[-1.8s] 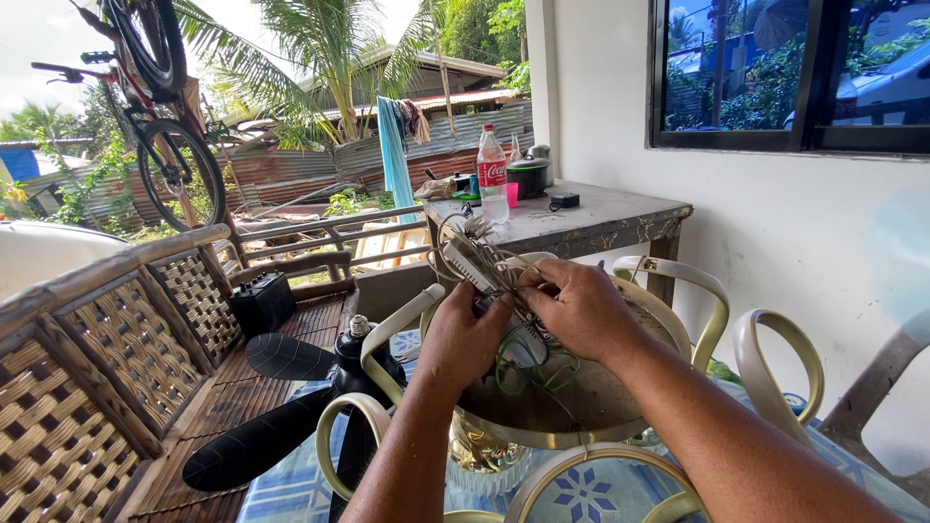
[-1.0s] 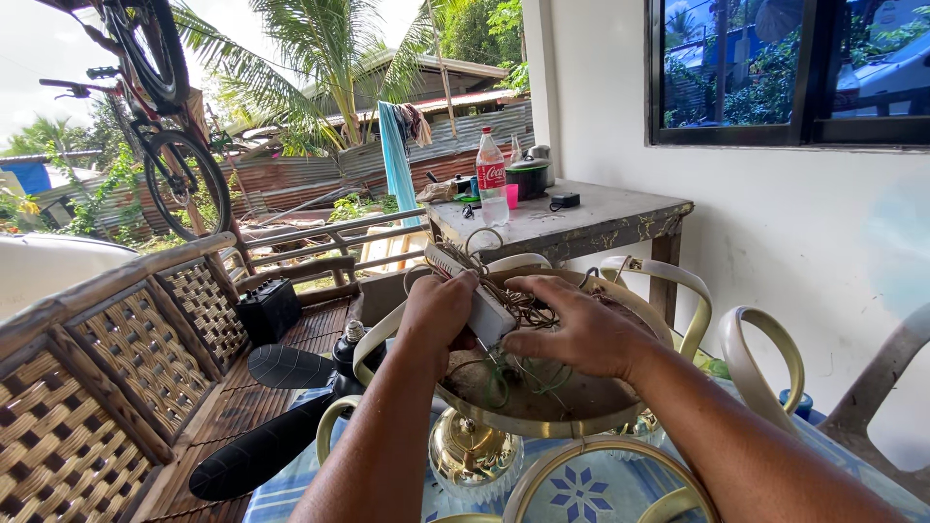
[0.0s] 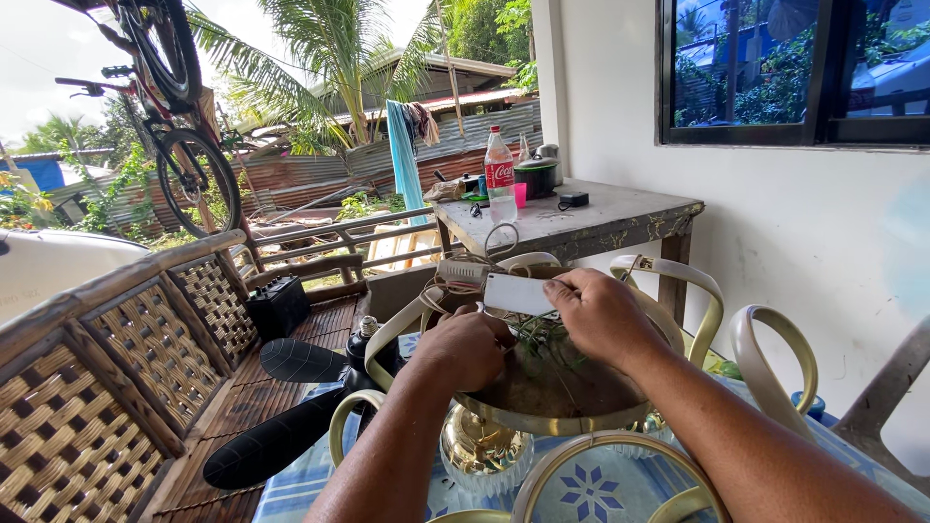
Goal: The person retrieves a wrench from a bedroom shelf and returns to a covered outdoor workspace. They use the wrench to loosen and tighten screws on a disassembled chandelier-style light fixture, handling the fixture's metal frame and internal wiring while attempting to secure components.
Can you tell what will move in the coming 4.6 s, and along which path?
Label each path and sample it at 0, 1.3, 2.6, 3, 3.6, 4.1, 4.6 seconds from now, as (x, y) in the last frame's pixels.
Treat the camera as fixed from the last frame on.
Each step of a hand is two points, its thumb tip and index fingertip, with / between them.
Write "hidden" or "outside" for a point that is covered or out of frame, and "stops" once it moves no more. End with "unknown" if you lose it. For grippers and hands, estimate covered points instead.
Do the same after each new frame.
white driver boxes with tangled wires: (506, 289) (530, 272) (534, 275) (512, 275) (477, 271) (489, 278) (502, 286)
left hand: (496, 360)/(513, 339) (473, 307)/(474, 308) (432, 326)/(435, 301) (451, 344)/(450, 332) (460, 358)/(455, 347) (458, 358)/(459, 348) (463, 354)/(460, 341)
right hand: (550, 288)/(558, 293) (582, 268)/(576, 296) (565, 286)/(574, 288) (523, 298)/(541, 259) (485, 326)/(491, 290) (511, 311)/(502, 296) (555, 344)/(522, 283)

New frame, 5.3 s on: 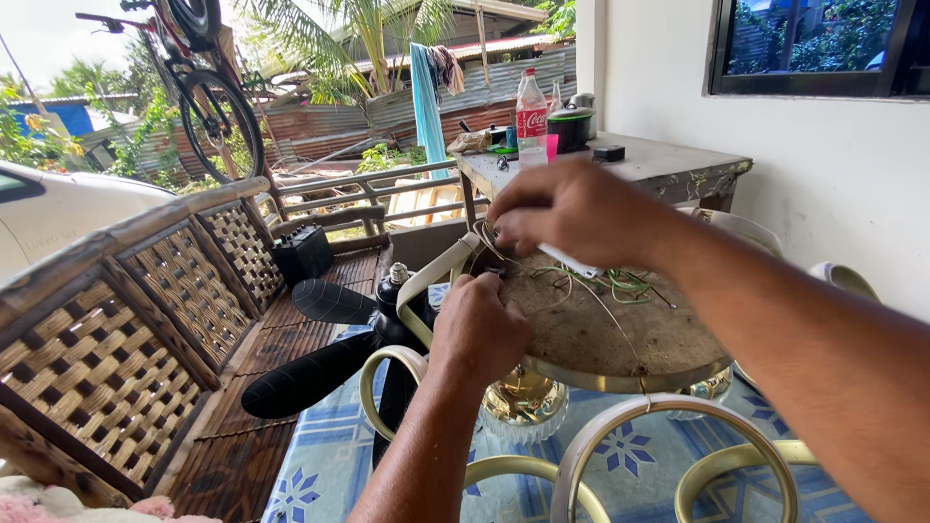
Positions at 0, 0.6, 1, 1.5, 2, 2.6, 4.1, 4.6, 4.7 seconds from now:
brass chandelier fixture with curved arms: (607, 320) (605, 317) (614, 319) (621, 327) (625, 353) (632, 363) (648, 365) stops
white driver boxes with tangled wires: (574, 263) (556, 223) (594, 212) (601, 212) (598, 238) (604, 258) (629, 266) stops
silver wrench: (494, 272) (493, 280) (499, 282) (483, 294) (478, 317) (479, 313) (481, 298) stops
left hand: (512, 305)/(501, 291) (502, 312)/(501, 294) (505, 313)/(494, 286) (483, 313)/(478, 296) (478, 343)/(470, 325) (479, 343)/(469, 358) (476, 341)/(463, 324) (492, 352)/(476, 342) (502, 353)/(479, 334)
right hand: (511, 226)/(502, 218) (562, 259)/(585, 221) (581, 249)/(610, 237) (581, 254)/(608, 241) (578, 281)/(608, 267) (583, 295)/(625, 286) (573, 316)/(625, 303) stops

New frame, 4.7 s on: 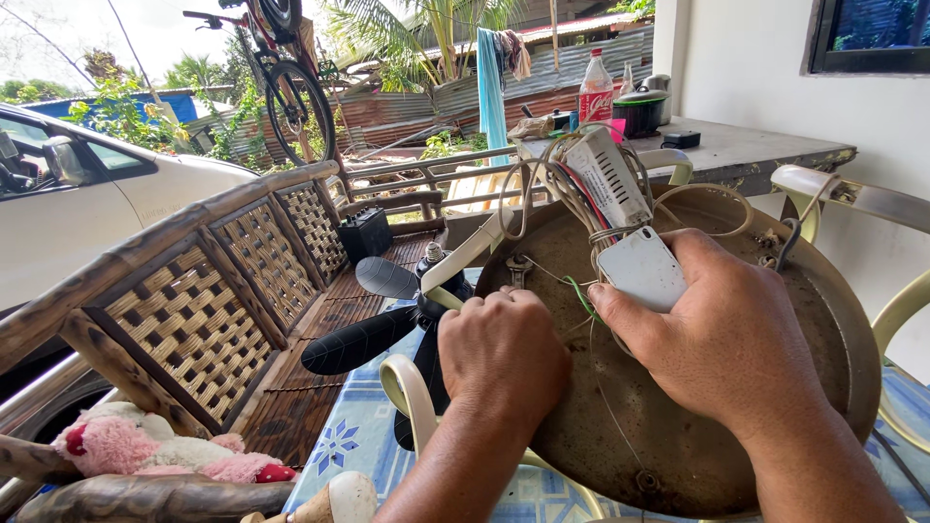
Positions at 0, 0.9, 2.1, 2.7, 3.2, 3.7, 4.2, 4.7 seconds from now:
brass chandelier fixture with curved arms: (676, 353) (670, 345) (641, 334) (660, 328) (666, 320) (669, 323) (668, 314) (668, 311)
white driver boxes with tangled wires: (626, 232) (645, 223) (631, 213) stops
silver wrench: (517, 276) (456, 273) (458, 278) (440, 301) (421, 305) (451, 301) (471, 303) (471, 302)
left hand: (528, 329)/(507, 309) (457, 275)/(466, 289) (504, 295)/(502, 306) (507, 282)/(501, 302) (498, 277)/(504, 282) (490, 285)/(514, 288) (520, 291)/(555, 298) (514, 286)/(545, 291)
right hand: (599, 291)/(651, 280) (608, 277)/(656, 275) (554, 251)/(539, 247) (548, 252)/(544, 242) (562, 241)/(564, 235) (559, 248)/(561, 240) (568, 242)/(568, 245) (556, 246)/(568, 240)

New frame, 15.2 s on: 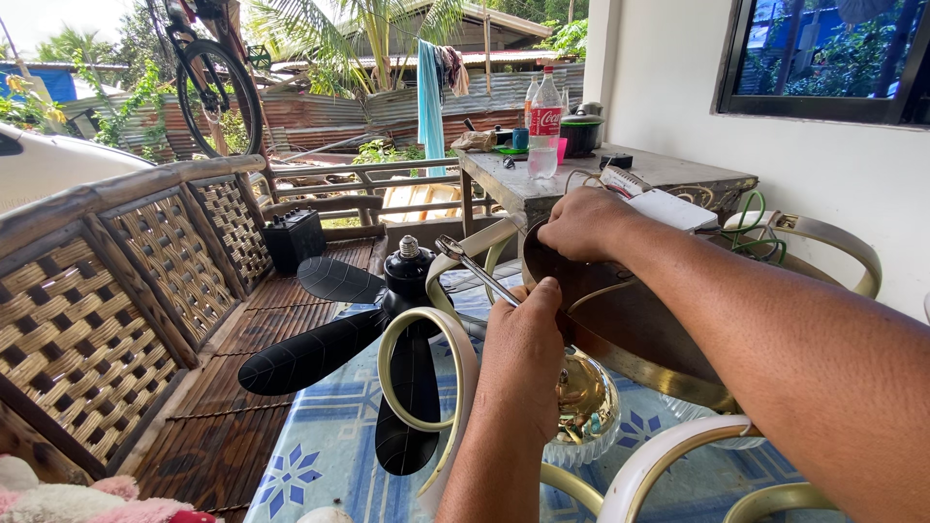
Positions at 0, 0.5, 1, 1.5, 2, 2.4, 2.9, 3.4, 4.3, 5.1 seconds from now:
silver wrench: (488, 279) (484, 279) (465, 291) (473, 278) (479, 287) (481, 290) (477, 220) (541, 193) (516, 251) (517, 250)
left hand: (546, 283)/(564, 296) (544, 276)/(567, 288) (514, 281)/(551, 295) (538, 270)/(546, 256) (533, 252)/(539, 248) (542, 257)/(542, 250) (516, 232)/(535, 234) (543, 229)/(538, 240) (522, 262)/(526, 253) (519, 264)/(523, 256)
right hand: (549, 239)/(550, 235) (546, 240)/(549, 237) (548, 245)/(539, 237) (548, 245)/(553, 241) (549, 239)/(558, 237) (547, 244)/(544, 233) (551, 242)/(558, 233) (545, 261)/(552, 248) (533, 255)/(529, 250) (539, 248)/(534, 247)

